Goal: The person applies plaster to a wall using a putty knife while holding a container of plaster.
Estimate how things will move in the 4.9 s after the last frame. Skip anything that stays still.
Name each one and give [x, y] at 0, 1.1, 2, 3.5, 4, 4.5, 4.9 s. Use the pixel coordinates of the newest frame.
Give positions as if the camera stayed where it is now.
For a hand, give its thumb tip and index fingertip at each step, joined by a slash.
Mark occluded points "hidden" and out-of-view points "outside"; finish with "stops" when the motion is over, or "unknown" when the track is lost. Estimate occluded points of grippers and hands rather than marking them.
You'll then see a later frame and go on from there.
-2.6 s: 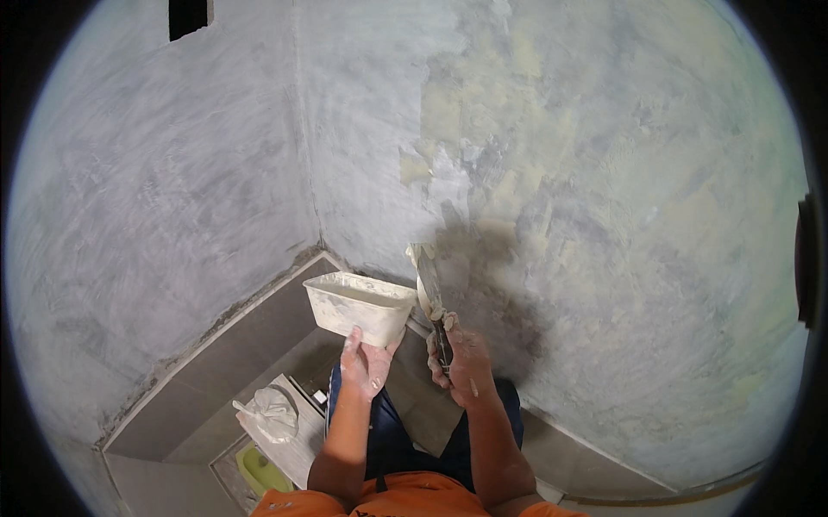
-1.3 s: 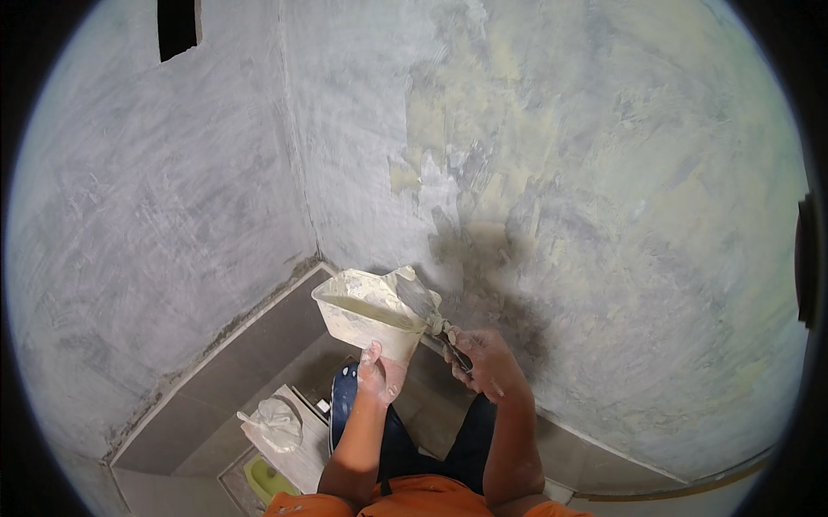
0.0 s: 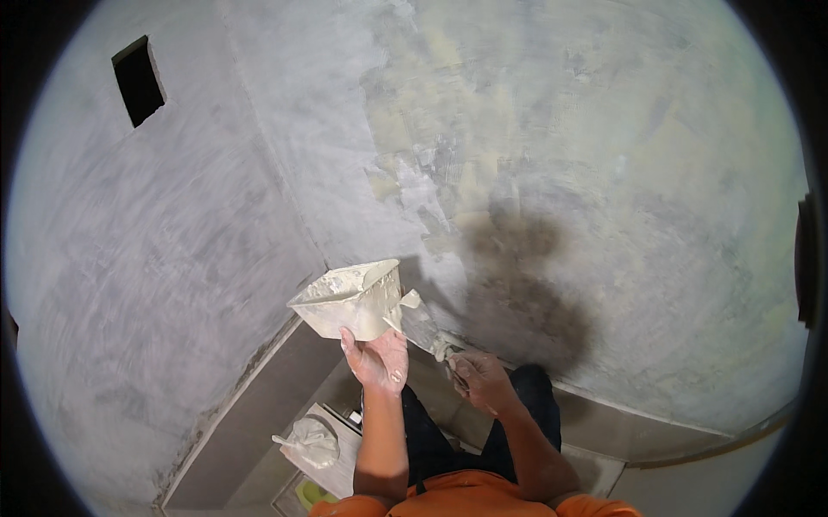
cream plastic plaster tub: [349, 300] [365, 314] [359, 316] [388, 323] [424, 320] [439, 320] [422, 315]
putty knife with black and red handle: [436, 344] [468, 327] [475, 315] [460, 356] [472, 361] [460, 345] [467, 325]
left hand: [340, 329]/[362, 293] [357, 348]/[374, 307] [327, 342]/[350, 316] [346, 329]/[368, 313] [384, 317]/[407, 310] [405, 314]/[421, 310] [390, 314]/[405, 310]
right hand: [453, 358]/[450, 377] [479, 348]/[464, 353] [476, 348]/[484, 325] [483, 369]/[491, 357] [480, 350]/[489, 351] [469, 321]/[474, 328] [502, 298]/[498, 305]

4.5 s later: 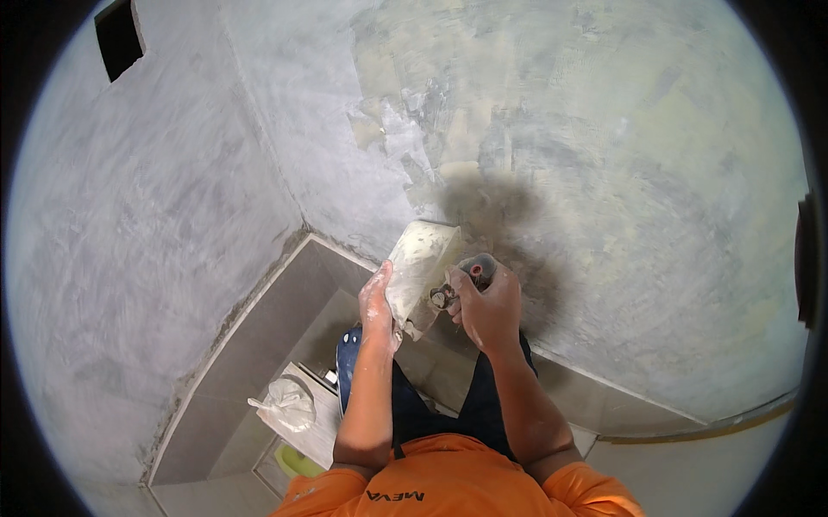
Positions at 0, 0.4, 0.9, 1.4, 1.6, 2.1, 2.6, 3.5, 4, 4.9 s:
cream plastic plaster tub: [420, 271] [402, 266] [380, 211] [390, 190] [392, 190] [374, 192] [358, 194] [338, 199] [347, 201] [363, 203]
putty knife with black and red handle: [444, 296] [449, 278] [442, 251] [466, 186] [452, 168] [467, 164] [426, 156] [430, 202] [430, 148] [463, 223]
left hand: [385, 264]/[401, 261] [369, 264]/[385, 261] [351, 238]/[380, 222] [355, 221]/[381, 205] [362, 225]/[380, 207] [347, 223]/[368, 205] [330, 223]/[353, 205] [310, 228]/[331, 208] [314, 228]/[337, 211] [329, 228]/[351, 212]
right hand: [454, 271]/[458, 279] [486, 252]/[481, 259] [483, 270]/[471, 270] [502, 210]/[475, 202] [466, 198]/[472, 166] [482, 193]/[494, 190] [421, 178]/[421, 191] [430, 218]/[422, 238] [431, 171]/[423, 196] [463, 241]/[451, 263]

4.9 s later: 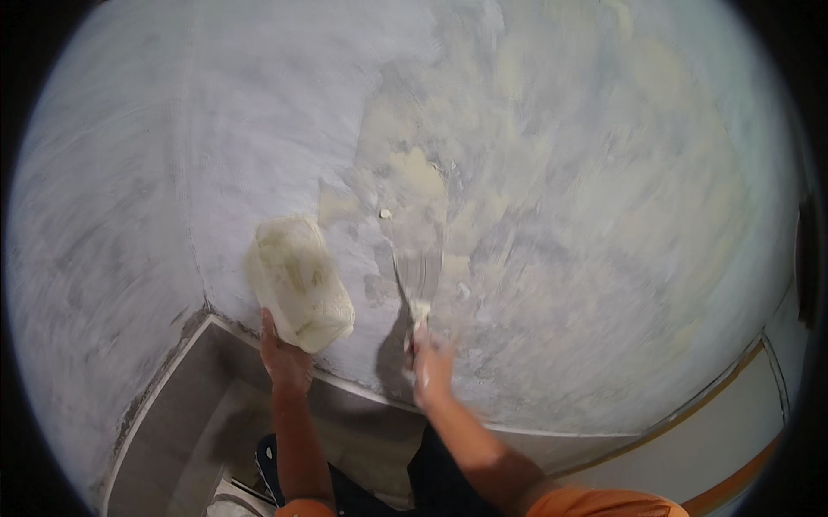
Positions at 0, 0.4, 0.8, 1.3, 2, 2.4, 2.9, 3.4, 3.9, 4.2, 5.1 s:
cream plastic plaster tub: [300, 283] [290, 283] [293, 283] [309, 285] [307, 285] [305, 285] [297, 285] [265, 289] [272, 295] [267, 297] [249, 300]
putty knife with black and red handle: [419, 304] [386, 213] [416, 339] [445, 289] [435, 295] [439, 232] [411, 357] [390, 338] [359, 240] [385, 359] [367, 265]
left hand: [261, 312]/[282, 293] [251, 312]/[271, 291] [253, 312]/[275, 294] [271, 311]/[293, 292] [268, 312]/[290, 292] [264, 310]/[288, 291] [255, 312]/[276, 291] [231, 324]/[251, 299] [238, 327]/[255, 301] [233, 329]/[251, 304] [217, 335]/[233, 307]
right hand: [421, 323]/[410, 348] [388, 245]/[379, 260] [416, 355]/[409, 373] [450, 311]/[434, 322] [437, 314]/[428, 329] [453, 251]/[440, 276] [415, 375]/[410, 395] [389, 352]/[388, 370] [360, 266]/[354, 281] [386, 370]/[381, 382] [374, 281]/[370, 311]

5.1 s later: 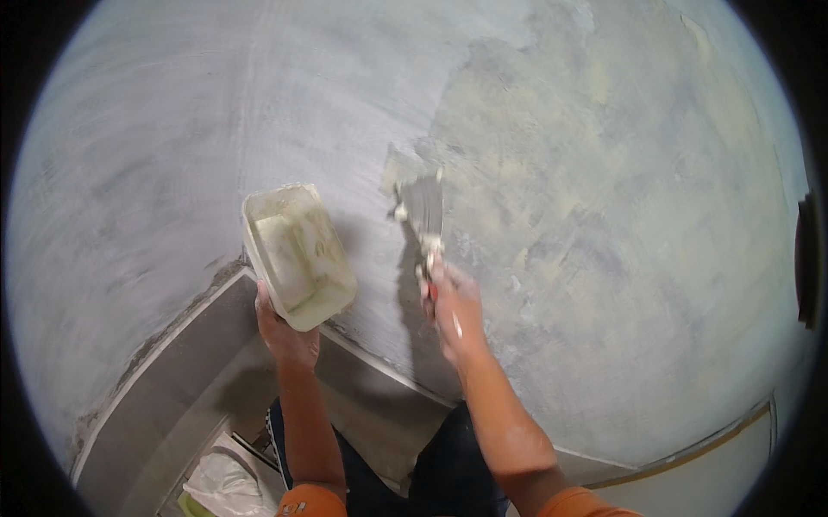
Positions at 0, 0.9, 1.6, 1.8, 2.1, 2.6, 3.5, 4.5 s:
cream plastic plaster tub: [299, 256] [312, 256] [368, 269] [378, 279] [389, 314] [422, 343] [398, 333] [402, 349]
putty knife with black and red handle: [430, 240] [442, 315] [483, 368] [482, 364] [485, 356] [507, 391] [474, 426] [466, 378]
left hand: [258, 285]/[281, 261] [273, 282]/[294, 261] [323, 284]/[344, 270] [330, 295]/[352, 278] [359, 339]/[375, 316] [389, 367]/[401, 353] [381, 368]/[385, 339] [376, 364]/[378, 349]
right hand: [434, 258]/[423, 288] [445, 326]/[434, 344] [483, 377]/[471, 394] [482, 375]/[469, 391] [480, 365]/[474, 385] [522, 395]/[503, 419] [484, 433]/[474, 455] [490, 388]/[504, 368]

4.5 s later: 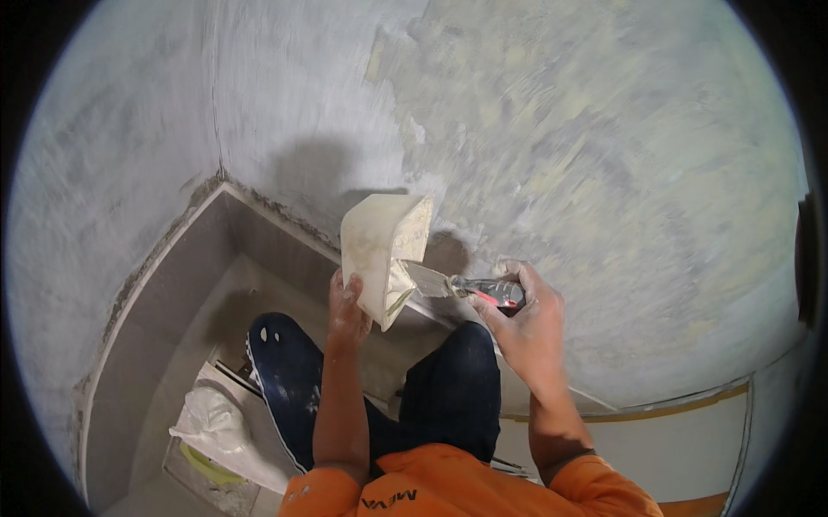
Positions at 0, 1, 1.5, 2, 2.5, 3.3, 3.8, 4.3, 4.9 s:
cream plastic plaster tub: [386, 255] [369, 248] [335, 187] [307, 183] [281, 184] [271, 186] [273, 187] [263, 187] [273, 187]
putty knife with black and red handle: [455, 286] [442, 281] [403, 256] [406, 174] [377, 164] [366, 210] [378, 132] [360, 169] [376, 236]
left hand: [357, 270]/[359, 255] [345, 253]/[353, 249] [291, 199]/[320, 184] [267, 200]/[296, 180] [246, 206]/[270, 186] [240, 207]/[261, 186] [236, 211]/[256, 190] [234, 209]/[256, 189] [242, 208]/[265, 188]
right hand: [482, 299]/[498, 277] [481, 273]/[470, 272] [449, 286]/[415, 270] [395, 202]/[399, 180] [374, 184]/[371, 203] [356, 217]/[354, 232] [371, 142]/[356, 165] [347, 181]/[345, 199] [373, 235]/[361, 251]

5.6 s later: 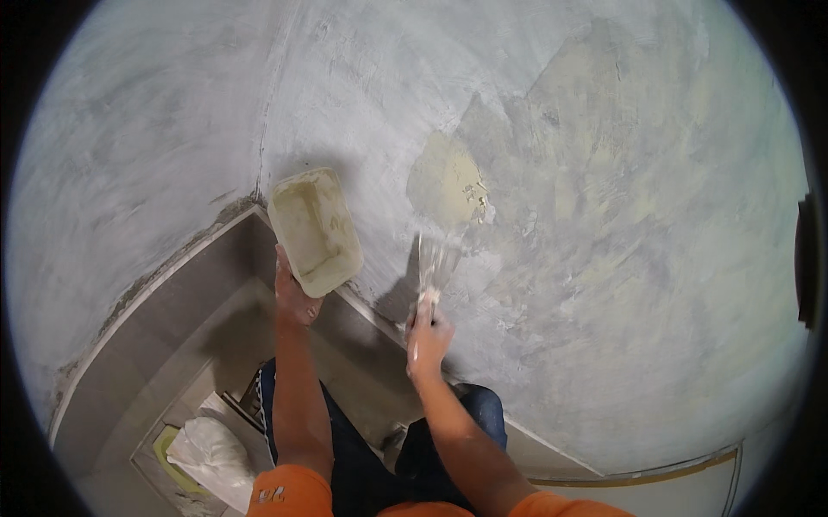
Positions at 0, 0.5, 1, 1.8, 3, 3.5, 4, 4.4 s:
cream plastic plaster tub: [314, 231] [333, 240] [342, 252] [350, 254] [358, 263] [356, 266] [360, 264] [363, 264]
putty knife with black and red handle: [430, 292] [430, 326] [447, 302] [445, 333] [452, 343] [453, 320] [446, 296] [445, 367]
left hand: [281, 247]/[305, 228] [295, 249]/[318, 237] [305, 258]/[327, 245] [310, 260]/[338, 247] [320, 264]/[343, 256] stops
right hand: [423, 291]/[410, 312] [429, 321]/[416, 342] [442, 305]/[428, 328] [437, 331]/[424, 348] [447, 347]/[436, 358] [445, 326]/[435, 345] [440, 308]/[430, 324] [440, 365]/[431, 383]

